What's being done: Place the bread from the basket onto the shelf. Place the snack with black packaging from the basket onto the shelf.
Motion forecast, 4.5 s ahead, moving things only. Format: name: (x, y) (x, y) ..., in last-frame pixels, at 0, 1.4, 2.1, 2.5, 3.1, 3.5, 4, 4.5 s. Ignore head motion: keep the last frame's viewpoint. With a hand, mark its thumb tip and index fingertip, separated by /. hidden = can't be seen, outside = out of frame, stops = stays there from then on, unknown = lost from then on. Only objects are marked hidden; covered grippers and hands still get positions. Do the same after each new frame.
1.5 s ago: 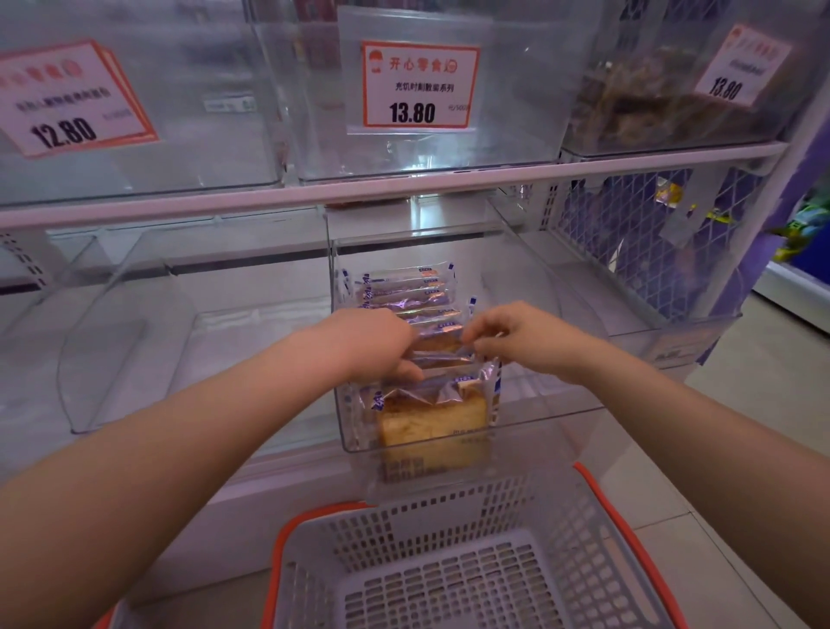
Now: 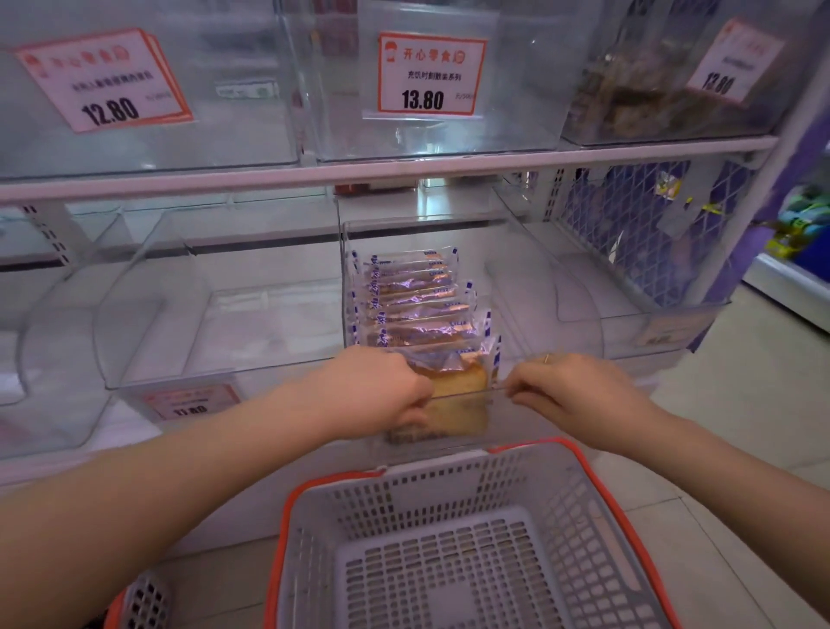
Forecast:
clear plastic bread bin: (464, 324) (439, 317) stops
empty white basket with orange handles: (454, 558) (461, 622) (569, 600) (720, 551) (577, 570) stops
white snack basket with orange handles: (136, 606) (136, 606) (136, 606) (136, 606) (136, 606) outside outside outside
left hand: (434, 412)/(417, 397) (327, 565)/(325, 536) (406, 601)/(416, 573) (540, 610)/(542, 586) outside outside outside outside
right hand: (507, 387)/(499, 383) (396, 594)/(382, 581) outside/(413, 617) (629, 627)/(625, 608) (462, 562)/(455, 543) outside outside (453, 619)/(447, 622)

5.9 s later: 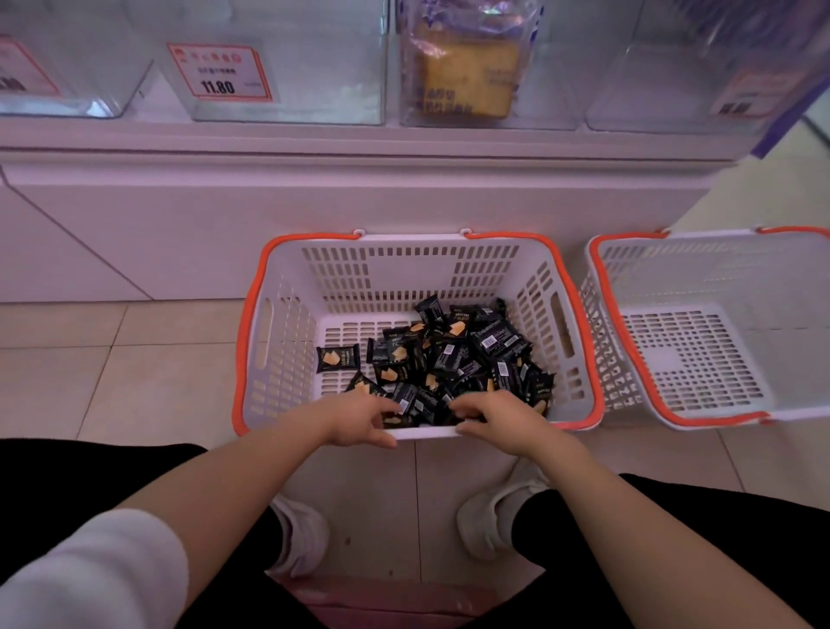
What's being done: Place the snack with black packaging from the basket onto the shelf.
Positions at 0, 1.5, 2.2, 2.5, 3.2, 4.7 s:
clear bin with 11.80 price tag: (272, 62) (257, 58) (244, 31) stops
bunch of black snack packets: hidden hidden hidden hidden (503, 362) (413, 379)
left hand: (400, 437)/(401, 408) (217, 116)/(213, 83) (413, 337)/(414, 338) (436, 375)/(435, 372) (449, 346)/(442, 350) (397, 369)/(400, 358)
right hand: (453, 424)/(444, 402) (331, 88)/(322, 74) (501, 357)/(496, 359) (496, 381)/(510, 364) (504, 366)/(503, 351) (437, 386)/(417, 357)

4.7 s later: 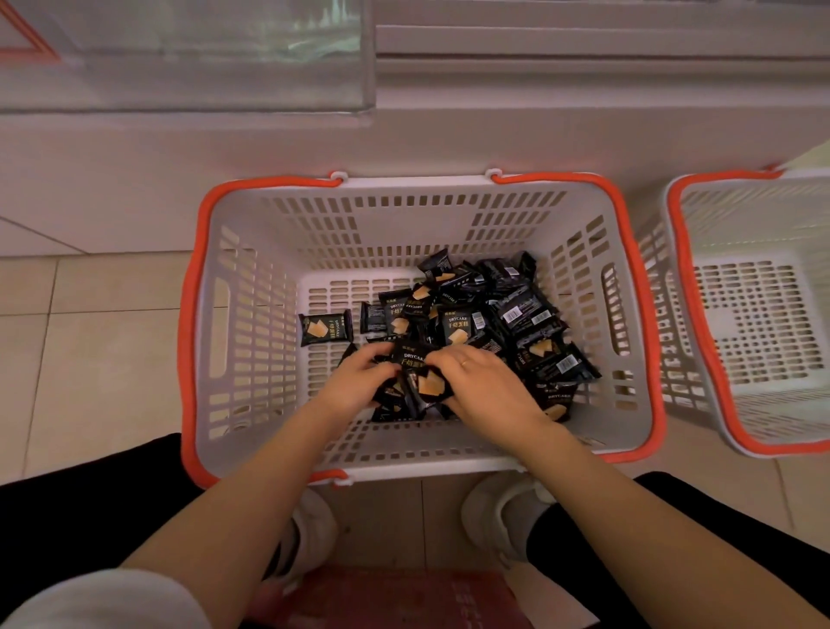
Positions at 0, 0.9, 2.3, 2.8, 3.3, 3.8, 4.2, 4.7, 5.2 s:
bunch of black snack packets: (418, 376) (385, 352) outside outside outside outside outside outside outside
left hand: (396, 362)/(400, 345) (380, 346)/(355, 328) unknown
right hand: (448, 389)/(422, 351) (469, 373)/(454, 351) unknown

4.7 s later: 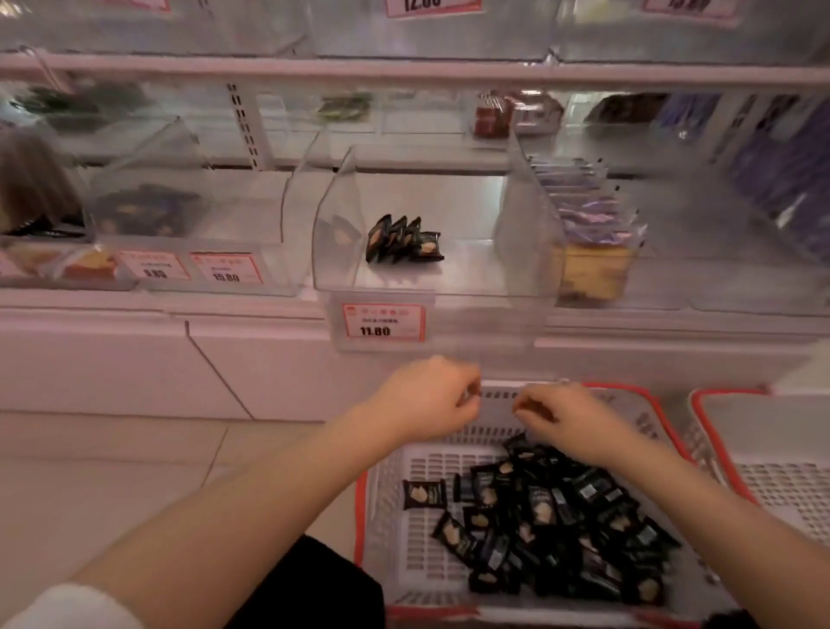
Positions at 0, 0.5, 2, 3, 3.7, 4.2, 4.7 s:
bunch of black snack packets: hidden hidden (509, 510) (484, 532) (517, 511) (530, 535) (509, 527)
left hand: (479, 391)/(475, 386) (505, 522)/(495, 524) (500, 489)/(521, 498) (486, 528)/(473, 513) (512, 504)/(509, 473) (546, 524)/(543, 515) (517, 517)/(503, 518)
right hand: (514, 413)/(510, 413) (610, 535)/(616, 519) (575, 485)/(573, 480) (577, 546)/(576, 518) (540, 505)/(531, 497) (530, 515)/(529, 496) (637, 541)/(607, 525)

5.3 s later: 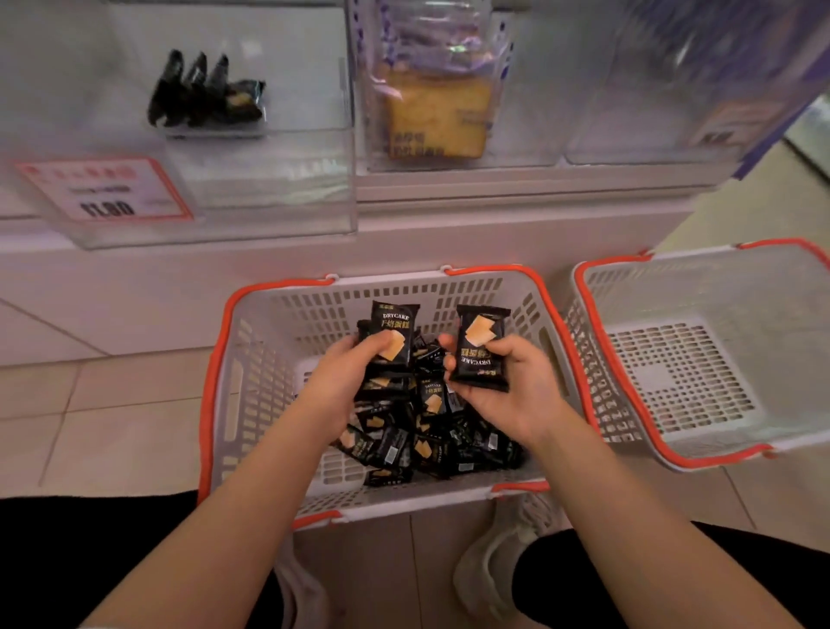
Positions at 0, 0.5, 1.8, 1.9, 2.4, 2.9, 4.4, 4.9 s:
bunch of black snack packets: (205, 96) (205, 96) (209, 83) (211, 89) (171, 69) (174, 75) (170, 111) (170, 111)
bunch of black snack packets: (389, 337) (354, 317) (280, 74) (300, 94) (258, 112) (232, 97) (239, 112) (239, 112)
left hand: (393, 336)/(391, 340) (356, 301)/(357, 275) (208, 72)/(215, 76) (223, 80)/(241, 70) (191, 100)/(193, 76) (199, 106)/(188, 65) (361, 351)/(361, 350) (381, 453)/(374, 453)
right hand: (480, 345)/(453, 329) (395, 343)/(380, 309) (237, 23)/(256, 73) (259, 44)/(285, 91) (218, 79)/(280, 70) (237, 117)/(243, 73) (423, 360)/(428, 360) (467, 414)/(465, 397)

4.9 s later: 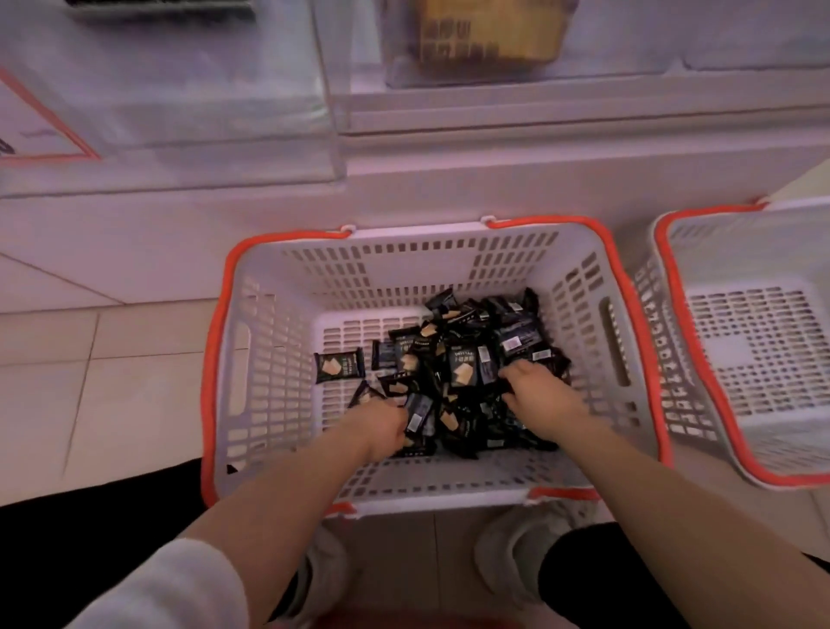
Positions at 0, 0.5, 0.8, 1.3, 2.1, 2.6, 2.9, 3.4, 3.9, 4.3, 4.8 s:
bunch of black snack packets: (367, 396) (379, 399) (381, 402) (369, 396) (422, 414) (407, 399) (383, 381) (397, 421) (417, 428) (407, 402) (412, 395)
left hand: (401, 428)/(394, 424) (355, 413)/(379, 388) (368, 412)/(389, 386) (385, 398)/(371, 387) (435, 401)/(429, 397) (403, 385)/(409, 372) (388, 366)/(381, 356) (402, 400)/(387, 341) (426, 419)/(398, 371) (408, 392)/(380, 369) (414, 386)/(385, 362)
right hand: (501, 390)/(500, 368) (471, 371)/(461, 341) (467, 410)/(466, 373) (423, 402)/(443, 388) (495, 370)/(484, 366) (533, 391)/(525, 368) (496, 395)/(486, 402) (432, 425)/(429, 439) (467, 376)/(461, 381) (534, 402)/(509, 364) (459, 384)/(454, 380)

